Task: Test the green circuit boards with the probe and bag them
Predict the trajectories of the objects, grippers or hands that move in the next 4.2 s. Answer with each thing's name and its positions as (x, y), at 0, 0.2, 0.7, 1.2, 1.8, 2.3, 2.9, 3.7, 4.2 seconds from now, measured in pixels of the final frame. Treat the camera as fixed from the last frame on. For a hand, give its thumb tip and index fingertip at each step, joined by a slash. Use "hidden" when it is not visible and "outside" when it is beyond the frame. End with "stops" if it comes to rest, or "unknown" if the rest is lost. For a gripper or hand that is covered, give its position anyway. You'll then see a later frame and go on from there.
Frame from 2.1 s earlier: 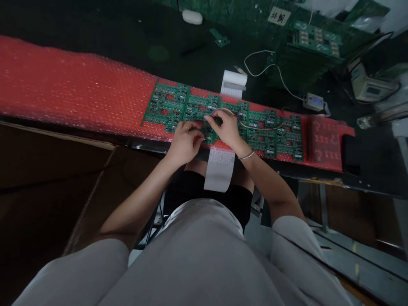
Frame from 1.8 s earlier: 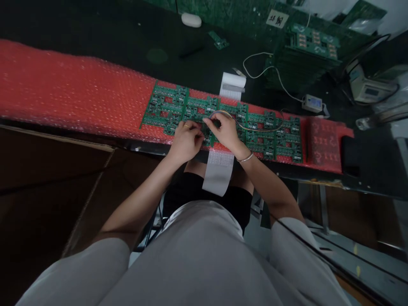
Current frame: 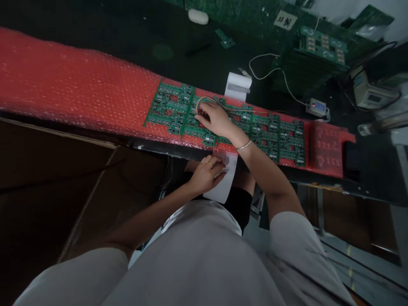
black test probe with white cable: (204, 115) (205, 116) (205, 116) (213, 108) (214, 109) (216, 102) (191, 83) (189, 86) (190, 87)
left hand: (224, 172)/(225, 168) (229, 172)/(229, 168) (230, 170)/(230, 172) (190, 107)/(192, 110) (196, 108)/(196, 109) (197, 119)/(200, 113) (186, 130)/(183, 113) (201, 145)/(205, 142) (231, 169)/(234, 172)
right hand: (194, 116)/(195, 116) (195, 115)/(197, 116) (194, 115)/(196, 115) (203, 103)/(204, 107) (206, 106)/(207, 108) (204, 96)/(204, 100) (180, 79)/(184, 84) (177, 85)/(184, 87) (175, 83)/(184, 87)

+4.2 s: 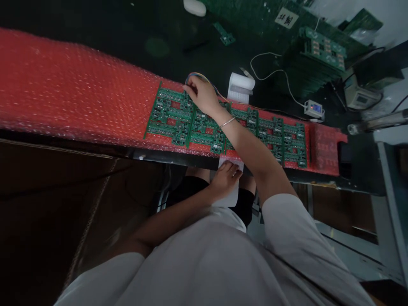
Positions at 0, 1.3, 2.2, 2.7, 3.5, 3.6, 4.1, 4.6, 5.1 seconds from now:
black test probe with white cable: (193, 89) (193, 90) (198, 88) (187, 121) stops
left hand: (238, 174)/(240, 176) (179, 102)/(182, 105) (177, 109)/(188, 106) (153, 138)/(161, 131) (221, 174)/(222, 170) (221, 173)/(223, 168) (218, 175)/(223, 167) (218, 176)/(223, 169) (220, 171)/(223, 165)
right hand: (177, 85)/(186, 89) (181, 84)/(185, 88) (184, 84)/(188, 91) (171, 119)/(178, 122) stops

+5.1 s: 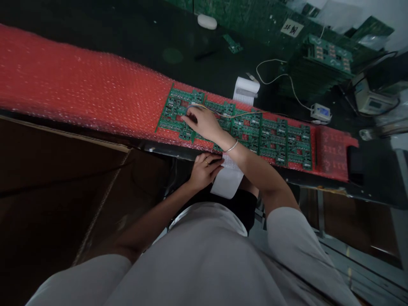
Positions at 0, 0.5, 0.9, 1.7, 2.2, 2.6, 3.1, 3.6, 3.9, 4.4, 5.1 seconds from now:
black test probe with white cable: (193, 118) (192, 119) (196, 116) (196, 115) (181, 109) (180, 111) (180, 110) (181, 109) (180, 110) (190, 102) (196, 105)
left hand: (222, 167)/(225, 162) (221, 166)/(222, 167) (179, 136)/(181, 137) (185, 137)/(185, 131) (184, 142)/(188, 137) (187, 143)/(188, 136) (201, 153)/(203, 150) (224, 168)/(226, 165) (224, 166)/(226, 165) (189, 132)/(192, 134) (166, 100)/(168, 102)
right hand: (181, 116)/(186, 119) (181, 116)/(187, 119) (183, 111)/(189, 116) (184, 111)/(189, 116) (173, 107)/(170, 110) (171, 109)/(167, 113) (172, 109)/(169, 112) (172, 108)/(170, 110) (172, 108)/(170, 109) (181, 101)/(178, 101) (187, 102)/(185, 103)

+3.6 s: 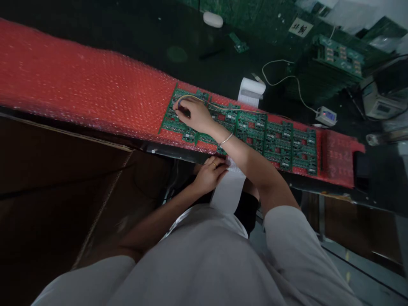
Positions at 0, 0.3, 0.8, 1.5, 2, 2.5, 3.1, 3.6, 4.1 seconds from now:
black test probe with white cable: (184, 110) (183, 111) (196, 104) (203, 109) (204, 107) (206, 108) hidden hidden hidden
red bubble-wrap bundle of circuit boards: (337, 158) (337, 158) (337, 158) (337, 158) (337, 158) (337, 158) (337, 158) (370, 152) (354, 156)
left hand: (227, 171)/(229, 168) (227, 169)/(228, 168) (193, 135)/(195, 137) (169, 101)/(172, 102) (166, 106)/(171, 98) (181, 119)/(180, 107) unknown
right hand: (176, 110)/(173, 111) (176, 109)/(173, 110) (185, 102)/(182, 102) (191, 104)/(189, 104) stops

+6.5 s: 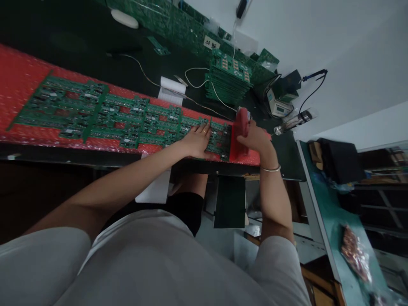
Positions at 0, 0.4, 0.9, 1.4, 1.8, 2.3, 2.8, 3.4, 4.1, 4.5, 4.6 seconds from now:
red bubble-wrap bundle of circuit boards: (240, 134) (248, 137) (237, 132) (225, 136) (223, 136) (217, 127) (188, 123) (182, 130) (175, 121) (155, 111) (143, 112)
left hand: (215, 157)/(213, 130) (226, 156)/(228, 142) (223, 132)/(222, 126) (216, 145)/(214, 137) (198, 148)/(200, 130) (194, 147)/(196, 128) (169, 134)/(166, 115) (169, 151)/(171, 133) (143, 139)/(146, 120) (134, 130)/(129, 108) (126, 128)/(121, 108)
right hand: (238, 138)/(247, 122) (251, 142)/(251, 128) (230, 136)/(233, 116) (230, 136)/(242, 129) (222, 138)/(232, 119) (213, 132)/(219, 111) (173, 132)/(182, 103) (188, 126)/(204, 116) (173, 122)/(178, 101) (145, 118)/(154, 92) (131, 118)/(142, 86)

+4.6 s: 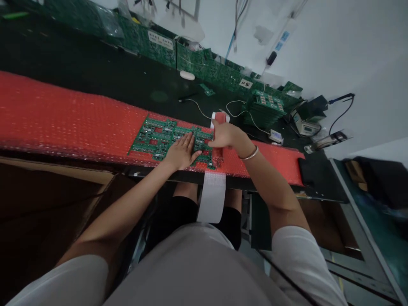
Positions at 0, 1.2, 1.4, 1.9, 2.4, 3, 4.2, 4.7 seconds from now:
red bubble-wrap bundle of circuit boards: (219, 140) (232, 144) (246, 146) (243, 144) (221, 148) (221, 146) (184, 144) (198, 138)
left hand: (200, 151)/(194, 136) (203, 157)/(200, 141) (216, 161)/(215, 144) (223, 161)/(222, 145) (198, 146)/(196, 134) (208, 158)/(208, 146) (168, 140)/(170, 141) (185, 150)/(190, 151)
right hand: (209, 145)/(214, 121) (236, 141)/(237, 145) (249, 142)/(254, 146) (241, 138)/(241, 131) (204, 146)/(208, 129) (225, 142)/(232, 127) (183, 128)/(192, 121) unknown

